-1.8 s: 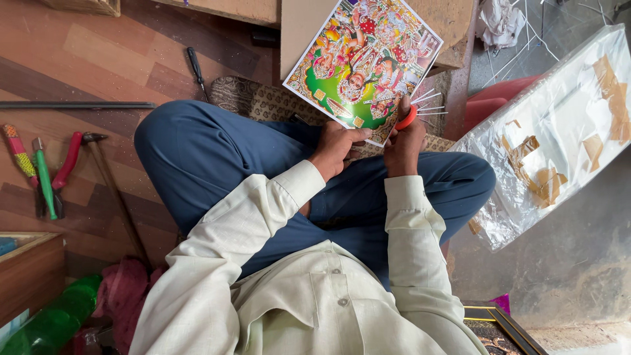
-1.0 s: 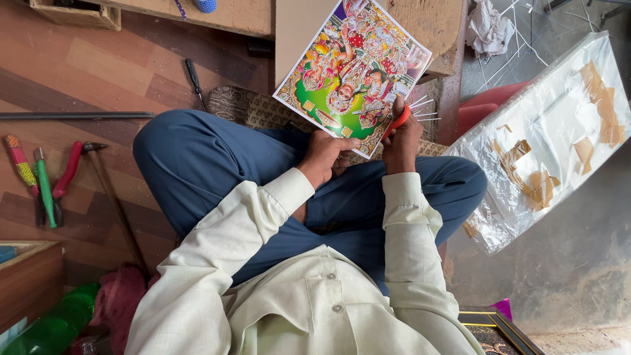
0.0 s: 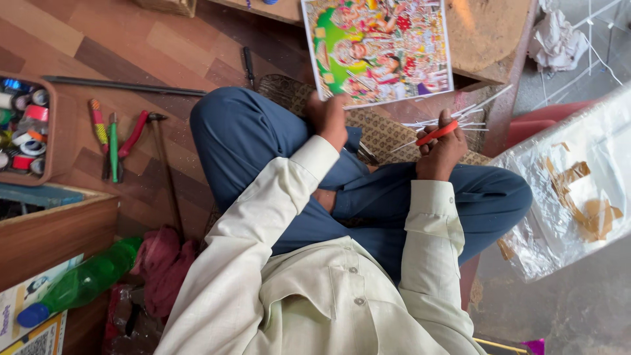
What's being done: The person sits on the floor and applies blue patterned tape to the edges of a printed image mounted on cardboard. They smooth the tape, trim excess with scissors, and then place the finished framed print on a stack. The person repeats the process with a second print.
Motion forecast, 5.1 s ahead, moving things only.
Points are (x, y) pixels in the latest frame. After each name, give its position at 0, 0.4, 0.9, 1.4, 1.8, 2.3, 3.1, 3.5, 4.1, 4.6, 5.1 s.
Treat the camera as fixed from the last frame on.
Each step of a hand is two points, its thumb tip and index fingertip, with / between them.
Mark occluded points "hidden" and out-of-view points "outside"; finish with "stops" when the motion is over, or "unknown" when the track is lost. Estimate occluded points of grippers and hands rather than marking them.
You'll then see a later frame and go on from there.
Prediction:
colorful deity print: (378, 46) (368, 44) (349, 49) (362, 43) (366, 53) (367, 60) (369, 63) (371, 61) (376, 64) (381, 67) (385, 68)
orange-handled scissors: (422, 140) (443, 119) (402, 154) (394, 170) (388, 164) (388, 163) (389, 164) (389, 163) (402, 155) (414, 144) (420, 140)
left hand: (345, 93)/(334, 87) (356, 86)/(354, 86) (371, 98)/(370, 97) (387, 108)/(385, 103) (390, 108)/(391, 109) (394, 115)/(396, 115) (397, 117)/(399, 115) (398, 119)/(399, 116) (402, 123)/(404, 121) (403, 131)/(404, 123) (403, 134)/(405, 128)
right hand: (448, 111)/(441, 122) (437, 120)/(427, 129) (397, 154)/(387, 153) (393, 173)/(377, 176) (387, 168)/(371, 167) (382, 165)/(370, 164) (377, 166)/(372, 163) (381, 164)/(373, 163) (396, 152)/(388, 163) (414, 144)/(401, 155) (420, 139)/(406, 145)

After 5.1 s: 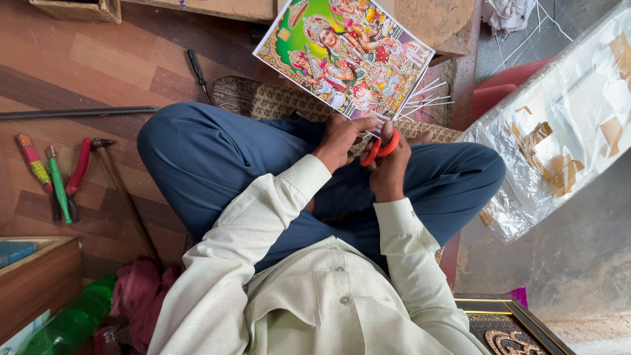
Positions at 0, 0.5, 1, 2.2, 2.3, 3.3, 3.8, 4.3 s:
colorful deity print: (344, 53) (344, 54) (343, 58) (336, 12) (341, 18) (334, 9) (339, 7) (339, 6)
orange-handled scissors: (390, 125) (393, 121) (395, 118) (325, 168) (331, 166) stops
brown cardboard backing: hidden (382, 3) (382, 3) outside outside hidden hidden hidden
left hand: (373, 120)/(374, 113) (374, 123)/(373, 114) (368, 125)/(368, 120) (281, 51)/(273, 20) (290, 62)/(289, 28) (289, 61)/(286, 48) (303, 79)/(294, 45) (302, 83)/(293, 46)
right hand: (390, 124)/(377, 131) (395, 119)/(382, 129) (396, 112)/(387, 129) (326, 195)/(329, 175) (344, 162)/(353, 134) (360, 84)/(375, 53) (366, 81)/(383, 51) (366, 84)/(383, 54)

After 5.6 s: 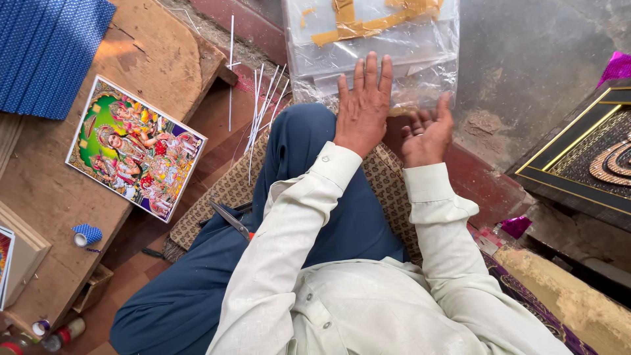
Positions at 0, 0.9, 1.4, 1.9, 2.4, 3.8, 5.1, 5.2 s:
colorful deity print: (136, 148) (136, 148) (136, 148) (136, 148) (136, 148) (136, 148) (161, 148) (157, 147)
taped plastic bag of clear sheets: (373, 35) (374, 5) outside outside (375, 21) stops
clear plastic sheet: hidden hidden hidden hidden (391, 71) (145, 146) (167, 143) (163, 143)
left hand: (373, 105)/(382, 56) (379, 68)/(378, 69) (383, 69)/(383, 59) (381, 67)/(381, 51) (384, 124)/(359, 93) (139, 173)/(96, 172) (184, 194)/(174, 187) (184, 193)/(177, 188)
right hand: (447, 96)/(431, 104) (354, 70)/(357, 66) outside (365, 30)/(375, 22) (426, 98)/(428, 100) (199, 121)/(201, 115) (226, 132)/(209, 114) (226, 134)/(208, 115)

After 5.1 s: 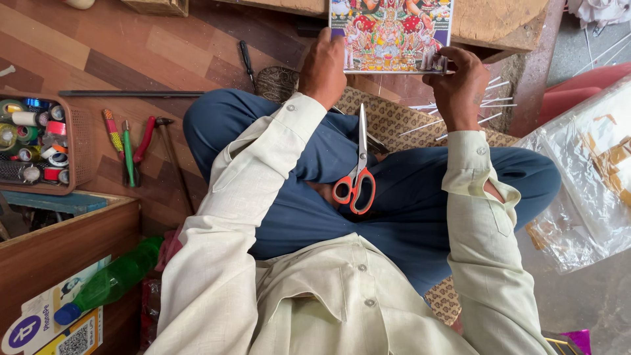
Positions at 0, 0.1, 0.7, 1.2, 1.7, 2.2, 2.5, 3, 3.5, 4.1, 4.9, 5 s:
colorful deity print: (391, 15) (392, 10) (393, 6) (391, 1) outside (392, 1) outside outside outside outside (392, 10) (392, 9)
clear plastic sheet: (391, 17) (392, 13) (391, 8) (391, 2) outside outside outside outside outside outside (392, 12) (392, 11)
left hand: (335, 60)/(338, 45) (338, 60)/(339, 49) (337, 55)/(338, 49) outside outside outside outside outside outside outside (334, 62)/(336, 47) (333, 62)/(337, 50)
right hand: (426, 76)/(443, 50) (425, 78)/(444, 51) (422, 76)/(441, 53) (443, 23)/(468, 2) outside outside outside outside outside outside (429, 77)/(442, 49) (430, 77)/(442, 51)

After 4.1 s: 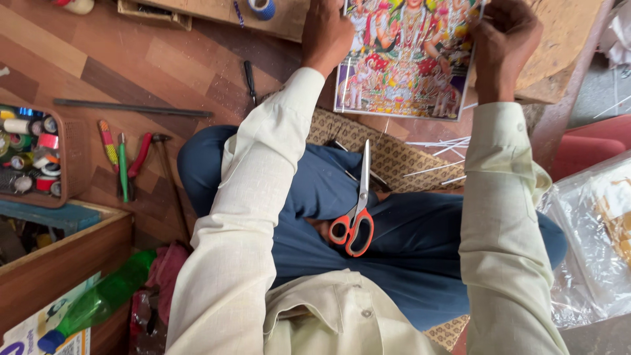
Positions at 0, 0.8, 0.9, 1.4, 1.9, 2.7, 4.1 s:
colorful deity print: (409, 41) (408, 66) (408, 64) (413, 44) (410, 60) stops
blue patterned tape roll: (261, 6) (261, 6) (261, 6) (261, 6) outside (395, 143) (318, 107)
clear plastic sheet: (409, 43) (407, 67) (408, 66) (413, 46) (410, 62) stops
left hand: (344, 12)/outside (342, 91)/(346, 75) (342, 91)/(346, 78) (350, 78)/(352, 73) (281, 9)/outside (385, 139)/(390, 126) (337, 107)/(326, 96)
right hand: (476, 16)/(486, 3) (441, 115)/(458, 88) (443, 114)/(457, 90) (449, 101)/(465, 79) (453, 111)/(474, 93) (409, 141)/(405, 126) (464, 112)/(457, 119)

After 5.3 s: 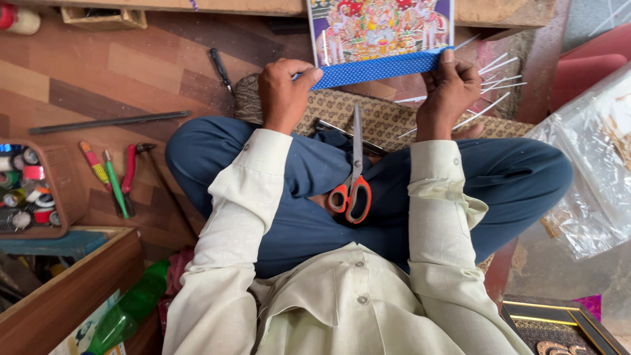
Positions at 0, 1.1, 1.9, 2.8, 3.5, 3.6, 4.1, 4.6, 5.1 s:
orange-handled scissors: (356, 172) (356, 172) (356, 172) (356, 172) (356, 172) (359, 172) (362, 167) (349, 172) (335, 134)
blue patterned tape roll: (299, 78) (302, 79) (317, 75) (317, 76) (320, 76) (321, 74) (331, 70) (327, 69) (324, 69)
left hand: (318, 73)/(311, 70) (319, 69)/(318, 68) (330, 64)/(328, 63) (331, 61)/(328, 61) (333, 62)/(331, 61) (332, 62)/(332, 62) (332, 56)/(323, 45) (324, 52)/(332, 35) (322, 58)/(333, 33)
right hand: (453, 52)/(449, 63) (451, 49)/(453, 58) (355, 94)/(356, 59) (447, 43)/(452, 14) (368, 168)/(372, 165) (342, 200)/(355, 192) (348, 193)/(365, 178) (360, 182)/(343, 176) (334, 147)/(329, 136)

